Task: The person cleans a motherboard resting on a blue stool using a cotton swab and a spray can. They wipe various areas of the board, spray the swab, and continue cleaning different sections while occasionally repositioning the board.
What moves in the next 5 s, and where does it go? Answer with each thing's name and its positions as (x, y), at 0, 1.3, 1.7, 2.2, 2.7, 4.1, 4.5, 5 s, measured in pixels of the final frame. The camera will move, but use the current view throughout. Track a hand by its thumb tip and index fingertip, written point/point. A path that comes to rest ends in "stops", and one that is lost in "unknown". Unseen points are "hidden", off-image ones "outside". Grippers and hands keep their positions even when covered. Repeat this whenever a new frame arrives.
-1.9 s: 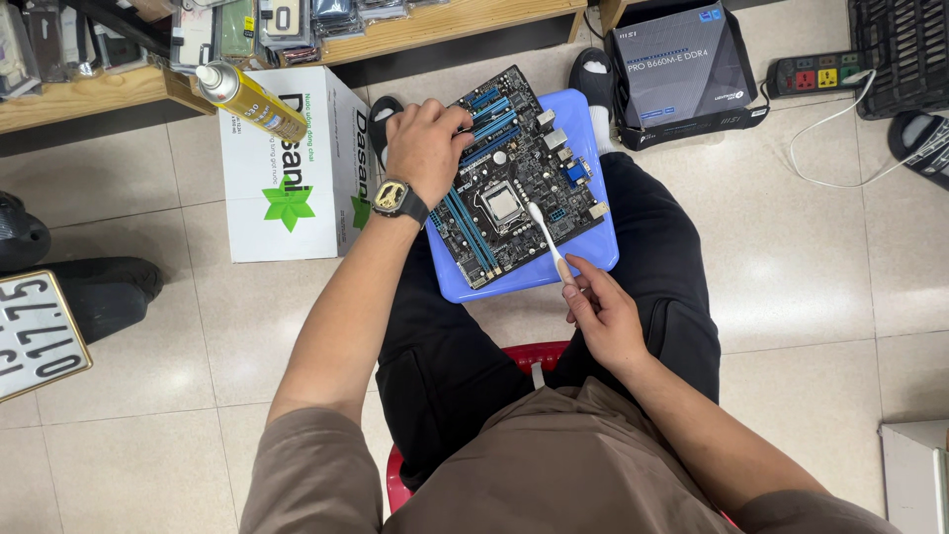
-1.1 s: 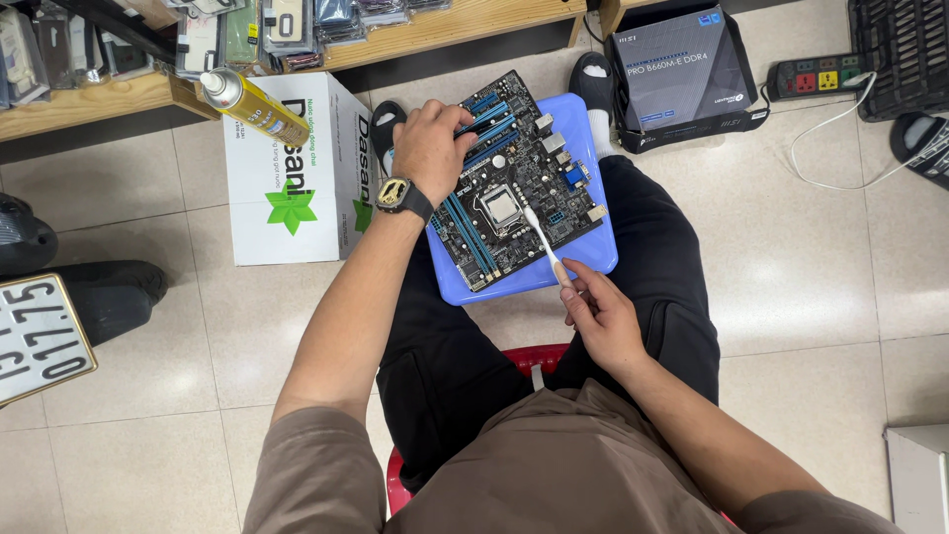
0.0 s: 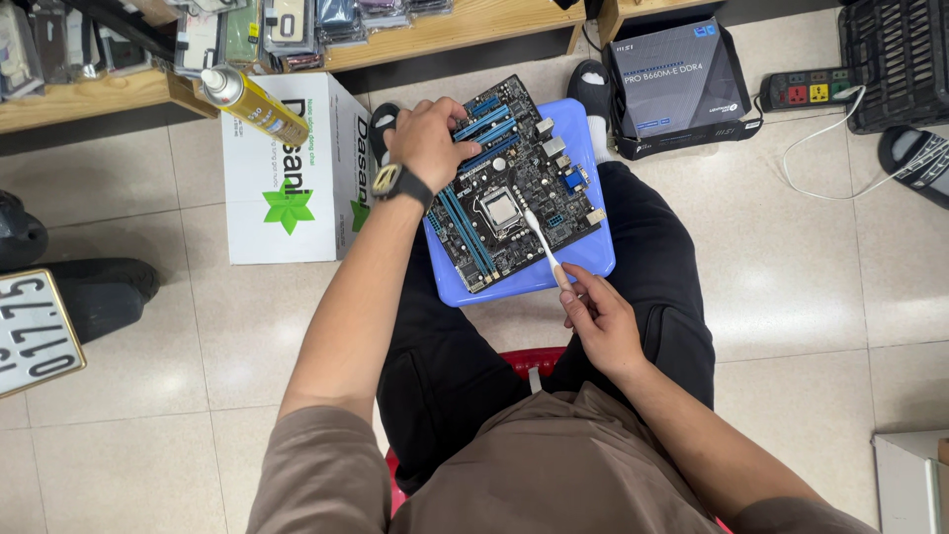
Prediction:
white toothbrush: (547, 251) (496, 246) (516, 277) (477, 214) (511, 190) (545, 147) (687, 123) (629, 142)
left hand: (479, 149)/(465, 123) (446, 208)/(413, 176) (445, 208)/(415, 176) (447, 209)/(414, 176) (447, 212)/(413, 176) (450, 210)/(411, 174) (459, 183)/(430, 149) (502, 164)/(468, 95)
right hand: (569, 293)/(566, 264) (520, 291)/(506, 253) (541, 321)/(524, 287) (497, 259)/(485, 226) (566, 180)/(539, 181) (592, 140)/(568, 138) (693, 152)/(668, 141) (649, 162)/(636, 157)

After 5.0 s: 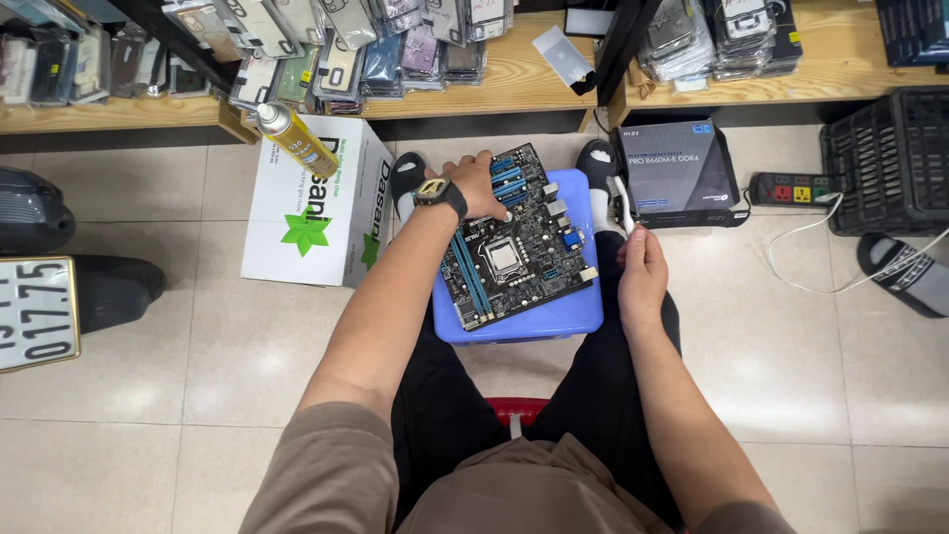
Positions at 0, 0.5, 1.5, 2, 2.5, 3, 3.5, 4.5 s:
black and blue motherboard: (501, 237) (505, 238) (504, 257) stops
white toothbrush: (626, 212) (616, 210) (508, 228) (577, 218) (607, 186) (603, 231) (602, 221) (619, 243)
left hand: (510, 217)/(487, 154) (512, 218)/(486, 168) (467, 282)/(430, 245) (463, 277)/(432, 243) (476, 287)/(431, 253) (469, 273)/(437, 230) (470, 273)/(440, 229) (465, 252)/(453, 206)
right hand: (642, 232)/(631, 226) (635, 229)/(621, 225) (519, 225)/(530, 220) (594, 219)/(614, 211) (643, 208)/(643, 195) (613, 221)/(623, 224) (612, 219)/(620, 218) (633, 243)/(639, 238)

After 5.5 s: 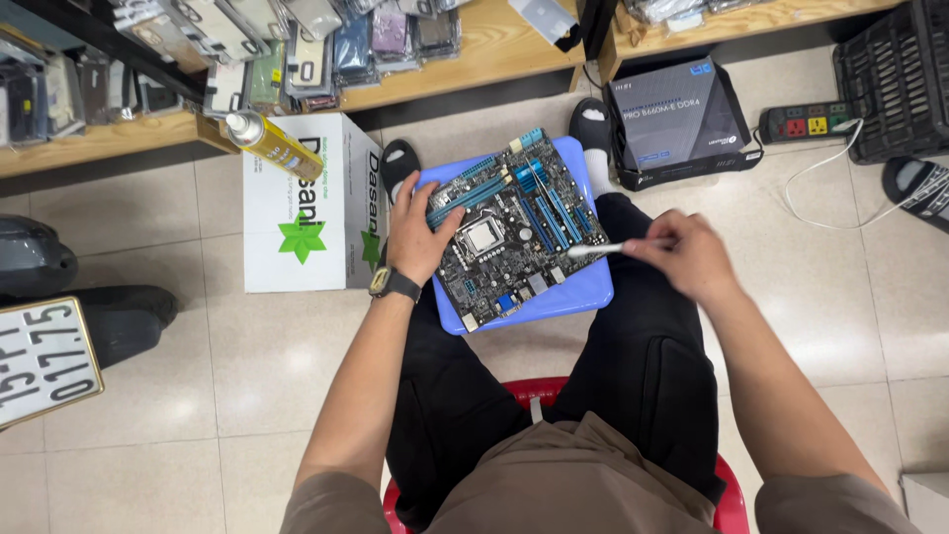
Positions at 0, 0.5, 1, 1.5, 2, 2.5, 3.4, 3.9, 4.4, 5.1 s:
white toothbrush: (614, 248) (632, 244) (630, 225) (628, 212) (612, 224) (582, 218) (585, 246) (634, 261) (609, 255) (578, 258)
left hand: (461, 207)/(435, 184) (454, 214)/(426, 194) (452, 240)/(418, 229) (452, 240)/(416, 229) (452, 240)/(417, 230) (454, 241)/(418, 232) (456, 241)/(419, 232) (453, 221)/(393, 197) (466, 254)/(397, 240) (469, 254)/(398, 239)
right hand: (626, 249)/(650, 240) (645, 249)/(672, 246) (642, 232)/(670, 235) (641, 216)/(668, 219) (636, 248)/(642, 236) (582, 262)/(581, 225) (596, 291)/(589, 254) (651, 261)/(647, 251) (622, 253)/(652, 245) (590, 256)/(627, 246)

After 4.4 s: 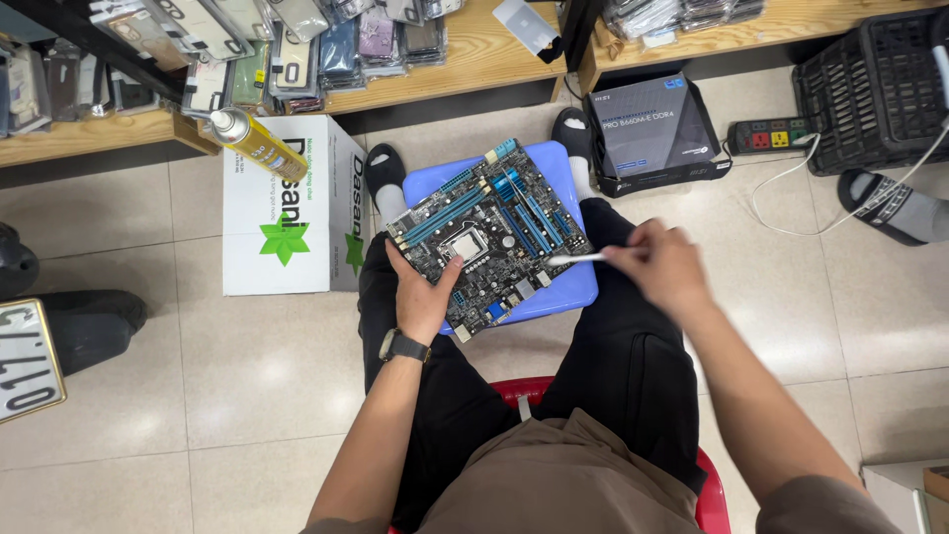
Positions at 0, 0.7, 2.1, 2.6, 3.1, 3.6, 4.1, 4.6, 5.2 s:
white toothbrush: (593, 257) (563, 259) (584, 241) (613, 223) (583, 187) (576, 188) (592, 178) (543, 170) (545, 175)
left hand: (454, 254)/(385, 240) (457, 254)/(386, 239) (456, 247)/(388, 229) (455, 248)/(390, 229) (457, 247)/(389, 227) (455, 246)/(392, 228) (457, 247)/(392, 226) (457, 246)/(391, 225) (461, 240)/(396, 214)
right hand: (605, 254)/(633, 247) (575, 257)/(610, 247) (588, 235)/(614, 218) (624, 219)/(652, 209) (596, 184)/(625, 191) (593, 190)/(614, 200) (608, 182)/(628, 185) (559, 169)/(580, 172) (562, 174)/(583, 178)

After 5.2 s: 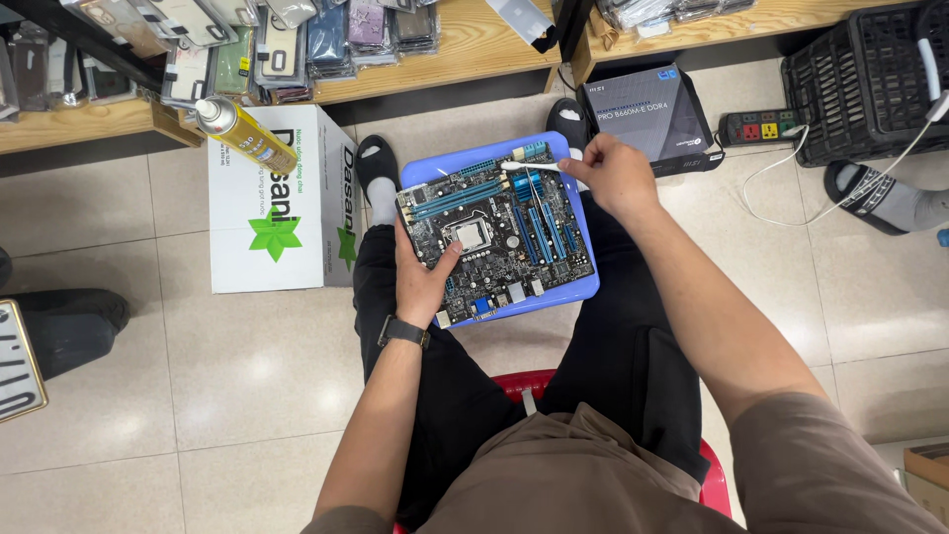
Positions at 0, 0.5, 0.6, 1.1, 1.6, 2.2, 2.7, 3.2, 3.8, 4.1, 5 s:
white toothbrush: (546, 166) (537, 160) (534, 159) (542, 169) (548, 167) (535, 156) (538, 154) (535, 156) (639, 223) (644, 225) (599, 242)
left hand: (464, 233)/(395, 207) (462, 233)/(396, 207) (464, 233)/(395, 206) (464, 235)/(395, 208) (462, 234)/(395, 208) (460, 234)/(397, 206) (458, 236)/(397, 205) (458, 238)/(397, 208) (442, 250)/(396, 219) (434, 279)/(402, 268) (465, 306)/(446, 279)
right hand: (564, 165)/(584, 169) (555, 161)/(578, 166) (550, 161)/(574, 168) (561, 169)/(582, 178) (568, 165)/(589, 169) (557, 149)/(580, 132) (557, 152)/(579, 133) (556, 154)/(577, 136) (655, 230)/(665, 236) (661, 236)/(660, 240) (612, 255)/(604, 250)

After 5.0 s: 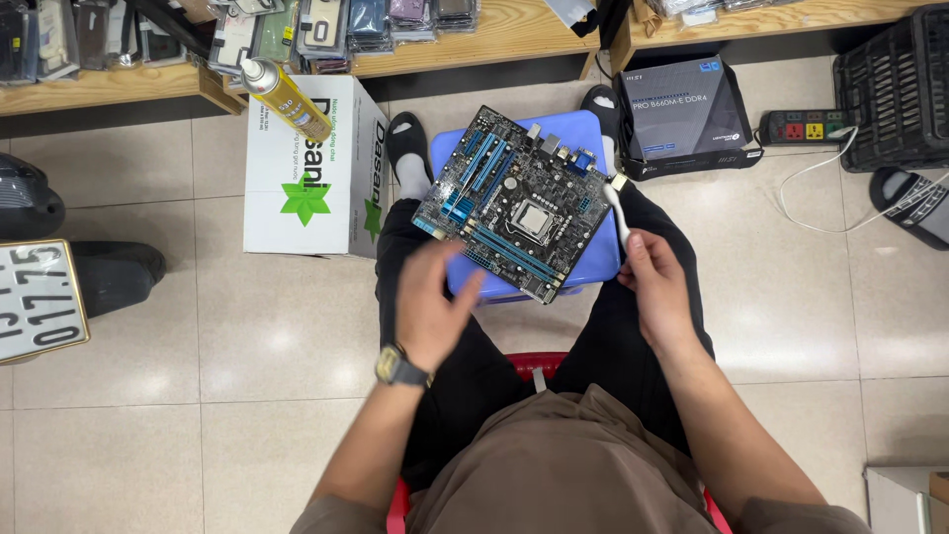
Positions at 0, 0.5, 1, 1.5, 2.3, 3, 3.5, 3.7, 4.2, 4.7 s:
white toothbrush: (621, 224) (601, 138) (590, 267) (575, 262) (604, 261) (625, 255) (623, 260) (636, 262) (625, 258) (635, 265)
left hand: (482, 273)/(466, 245) (486, 270)/(425, 227) (520, 289)/(450, 219) (522, 279)/(475, 220) stops
right hand: (633, 236)/(626, 233) (613, 152)/(614, 149) (603, 272)/(636, 242) (586, 268)/(622, 234) (616, 265)/(649, 237) (636, 262)/(670, 251) (634, 267)/(666, 258) (648, 269)/(680, 263) (638, 264)/(657, 268) (651, 274)/(670, 276)

